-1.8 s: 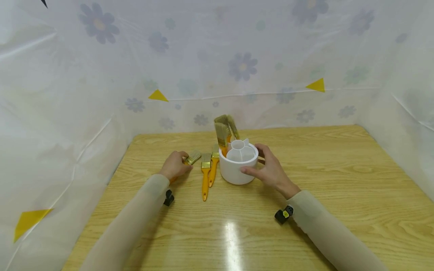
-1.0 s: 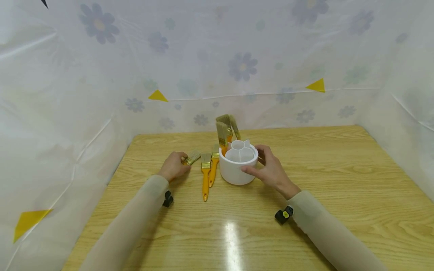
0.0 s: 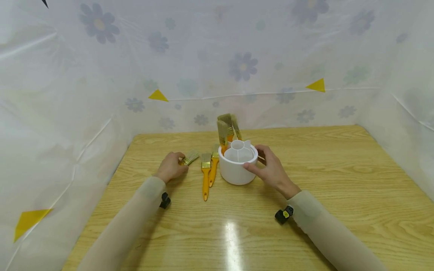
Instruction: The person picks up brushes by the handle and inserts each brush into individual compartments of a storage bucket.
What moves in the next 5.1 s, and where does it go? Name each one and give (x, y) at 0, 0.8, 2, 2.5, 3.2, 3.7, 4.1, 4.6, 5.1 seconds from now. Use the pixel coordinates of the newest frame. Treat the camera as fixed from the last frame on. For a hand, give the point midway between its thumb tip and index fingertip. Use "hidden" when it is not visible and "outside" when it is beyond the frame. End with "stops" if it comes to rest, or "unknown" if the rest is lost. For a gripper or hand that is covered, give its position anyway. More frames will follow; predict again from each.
orange-handled paintbrush: (185, 163) (185, 164) (188, 152) (190, 151) (192, 149) (195, 148) (197, 145) (201, 143) (206, 139)
left hand: (189, 162) (191, 161) (196, 149) (197, 148) (199, 145) (202, 142) (204, 141) (208, 137) (213, 133)

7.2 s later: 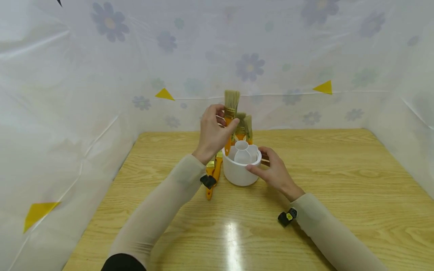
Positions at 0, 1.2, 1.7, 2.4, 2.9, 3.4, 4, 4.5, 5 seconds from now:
orange-handled paintbrush: (229, 120) (232, 129) (231, 134) (231, 134) (231, 135) (231, 140) (232, 145) (232, 148) (232, 148)
left hand: (234, 114) (237, 123) (236, 127) (235, 128) (234, 131) (235, 136) (236, 141) (235, 144) (235, 145)

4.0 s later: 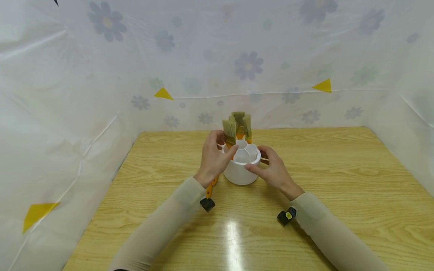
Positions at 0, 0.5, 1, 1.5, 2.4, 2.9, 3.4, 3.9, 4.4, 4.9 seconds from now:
left hand: (234, 140) (234, 143) (234, 144) (232, 145) (227, 145) (222, 146) (215, 147) (212, 150) (211, 154) (210, 157)

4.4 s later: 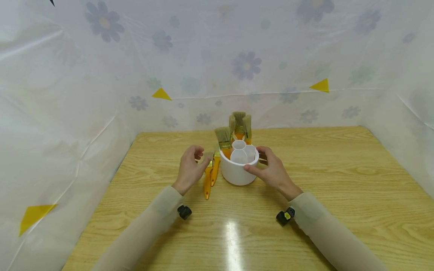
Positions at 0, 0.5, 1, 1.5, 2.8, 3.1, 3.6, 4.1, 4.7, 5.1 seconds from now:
orange-handled paintbrush: (208, 172) (208, 172) (208, 173) (207, 173) (204, 170) (203, 170) (200, 169) stops
left hand: (210, 154) (208, 157) (210, 162) (212, 165) (210, 166) (208, 167) (206, 166) (206, 165) (203, 166) (202, 166)

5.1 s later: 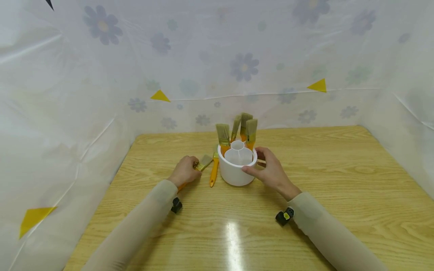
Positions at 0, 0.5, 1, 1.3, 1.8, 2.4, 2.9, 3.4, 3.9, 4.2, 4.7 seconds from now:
orange-handled paintbrush: (197, 169) (197, 169) (196, 169) (196, 169) (195, 168) (193, 166) (193, 166) (195, 164) (196, 163) (198, 161) (201, 158)
left hand: (201, 167) (201, 168) (200, 168) (200, 168) (199, 166) (200, 165) (199, 163) (201, 160) (203, 159) (205, 157) (208, 153)

